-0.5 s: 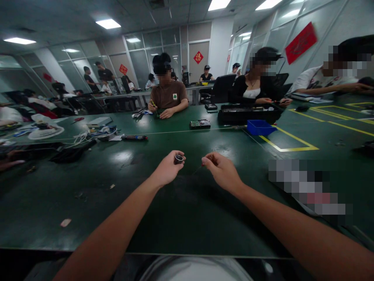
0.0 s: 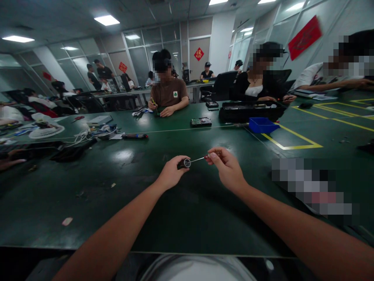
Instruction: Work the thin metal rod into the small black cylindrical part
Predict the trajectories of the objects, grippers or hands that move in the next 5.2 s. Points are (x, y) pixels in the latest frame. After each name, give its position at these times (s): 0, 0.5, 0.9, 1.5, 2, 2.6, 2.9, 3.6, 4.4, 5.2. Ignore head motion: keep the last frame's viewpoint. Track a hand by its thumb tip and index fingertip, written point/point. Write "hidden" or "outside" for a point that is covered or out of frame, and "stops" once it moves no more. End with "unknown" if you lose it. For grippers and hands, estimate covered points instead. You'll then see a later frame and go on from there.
right hand: (210, 153)/(208, 153) (206, 155)/(211, 162) (205, 158)/(204, 157) (207, 157)/(203, 158) (211, 150)/(210, 155) (211, 149)/(209, 153) (206, 154)/(211, 164) (207, 157)/(202, 157) (206, 155)/(204, 159) (208, 151)/(206, 154)

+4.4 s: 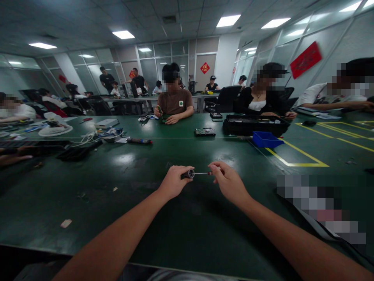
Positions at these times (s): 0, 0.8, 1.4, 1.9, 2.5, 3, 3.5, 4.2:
left hand: (192, 179)/(195, 169) (191, 178)/(195, 167) (192, 178)/(195, 167) (189, 177)/(193, 167) (191, 178)/(194, 167) (191, 179)/(194, 169) (190, 179)/(194, 168) (187, 172)/(188, 162)
right hand: (211, 166)/(208, 169) (213, 162)/(210, 165) (216, 160)/(213, 164) (210, 166)/(208, 166) (218, 162)/(215, 163) (214, 165)/(211, 167) (215, 164)/(213, 167) (218, 163)/(215, 165)

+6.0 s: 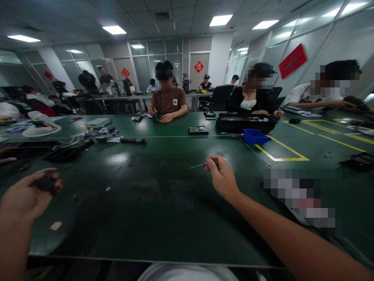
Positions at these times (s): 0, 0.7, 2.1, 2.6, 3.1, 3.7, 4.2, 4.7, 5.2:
small black cylindrical part: (46, 183) (37, 191) hidden (99, 163) (175, 158) (182, 168) stops
left hand: (47, 179)/(50, 173) (44, 188)/(44, 179) unknown
right hand: (208, 160)/(205, 162) (208, 160)/(205, 162) (206, 161)/(204, 164) (200, 166)/(197, 166) (202, 167)/(198, 168) (204, 165)/(200, 162) (204, 164)/(201, 162) (203, 162)/(205, 170) (201, 167)/(200, 167)

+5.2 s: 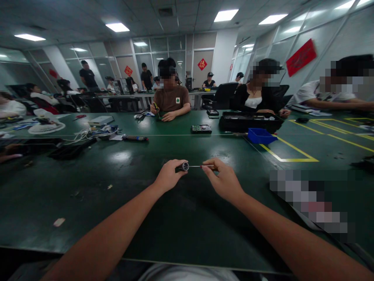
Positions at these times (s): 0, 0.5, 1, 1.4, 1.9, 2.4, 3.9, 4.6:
right hand: (203, 167)/(202, 167) (204, 167)/(200, 163) (211, 158)/(209, 161) (211, 157)/(210, 161) (209, 159)/(207, 162) (206, 162)/(203, 168) (206, 161)/(205, 162) (208, 160)/(206, 163)

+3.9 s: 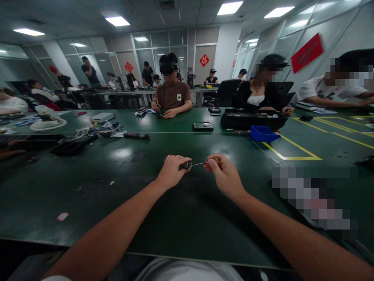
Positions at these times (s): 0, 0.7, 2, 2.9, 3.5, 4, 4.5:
small black cylindrical part: (186, 165) (187, 165) (186, 166) (182, 173) (171, 160) (134, 150) (91, 162)
left hand: (188, 169)/(192, 161) (189, 169)/(192, 161) (188, 171)/(190, 163) (188, 177)/(186, 174) (175, 153)/(178, 153) (134, 146)/(136, 143) (92, 158)/(96, 154)

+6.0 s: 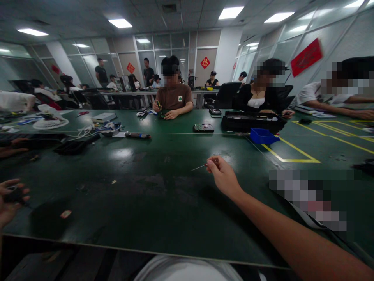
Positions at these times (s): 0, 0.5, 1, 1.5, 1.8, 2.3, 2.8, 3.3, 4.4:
small black cylindrical part: hidden hidden hidden (126, 155) (170, 155) (181, 164) (185, 165) stops
right hand: (208, 161)/(206, 163) (208, 161)/(206, 163) (207, 161)/(205, 164) (205, 163)/(203, 161) (203, 164)/(203, 167) (210, 160)/(207, 159) (207, 161)/(206, 161) (208, 161)/(204, 166) (214, 154)/(212, 159)

